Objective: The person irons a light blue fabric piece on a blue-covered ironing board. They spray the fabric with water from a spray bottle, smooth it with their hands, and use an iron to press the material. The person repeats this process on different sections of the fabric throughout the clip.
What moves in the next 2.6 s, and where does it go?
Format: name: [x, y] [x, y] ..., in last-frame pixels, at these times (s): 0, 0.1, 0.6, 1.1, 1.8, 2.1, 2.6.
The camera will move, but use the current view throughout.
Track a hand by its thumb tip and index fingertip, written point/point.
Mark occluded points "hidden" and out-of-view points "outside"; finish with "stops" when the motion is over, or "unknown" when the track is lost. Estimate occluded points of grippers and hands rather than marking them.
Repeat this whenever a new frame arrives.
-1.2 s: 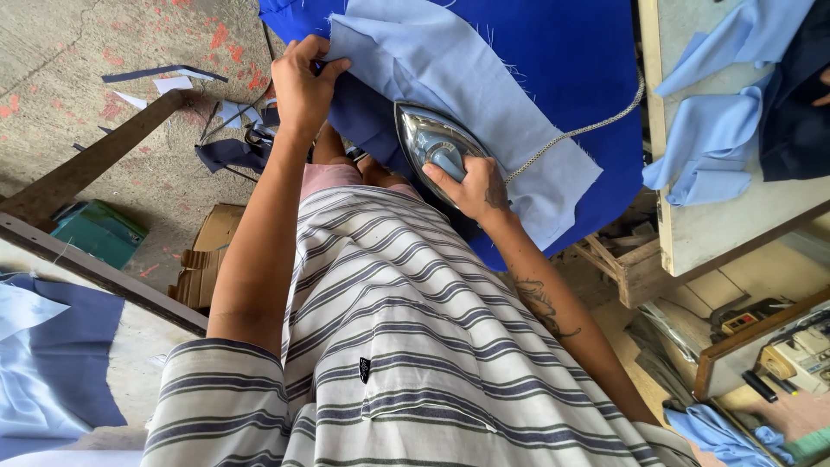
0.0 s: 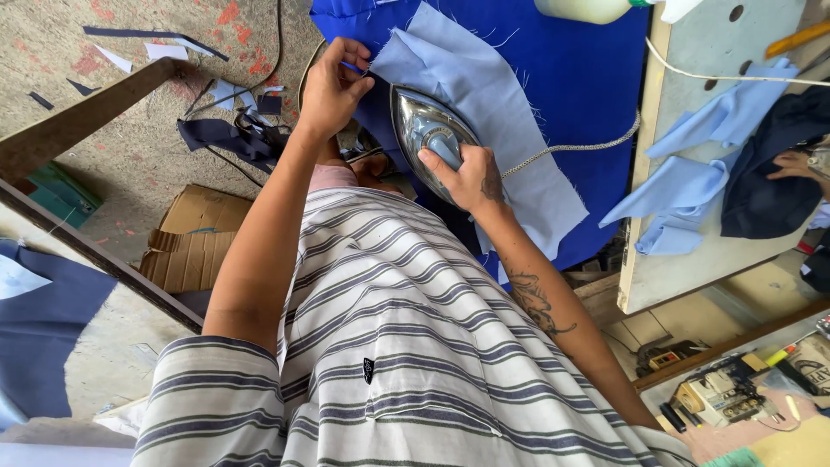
steel and blue clothes iron: [432, 136] [429, 133] [412, 112] [400, 101] [581, 169] [655, 168] [632, 199]
light blue fabric piece with navy panel: [486, 123] [484, 123] [483, 119] [486, 116] [474, 154] stops
left hand: [371, 80]/[365, 59] [368, 82]/[355, 60] [364, 83]/[355, 64] [345, 100]/[343, 87] [277, 138]/[279, 133] [355, 95]/[351, 85] [395, 77]/[375, 76]
right hand: [423, 154]/[450, 175] [420, 150]/[449, 172] [406, 133]/[440, 157] [392, 122]/[425, 146] [575, 190]/[579, 192] [646, 190]/[672, 173] [597, 205]/[617, 207]

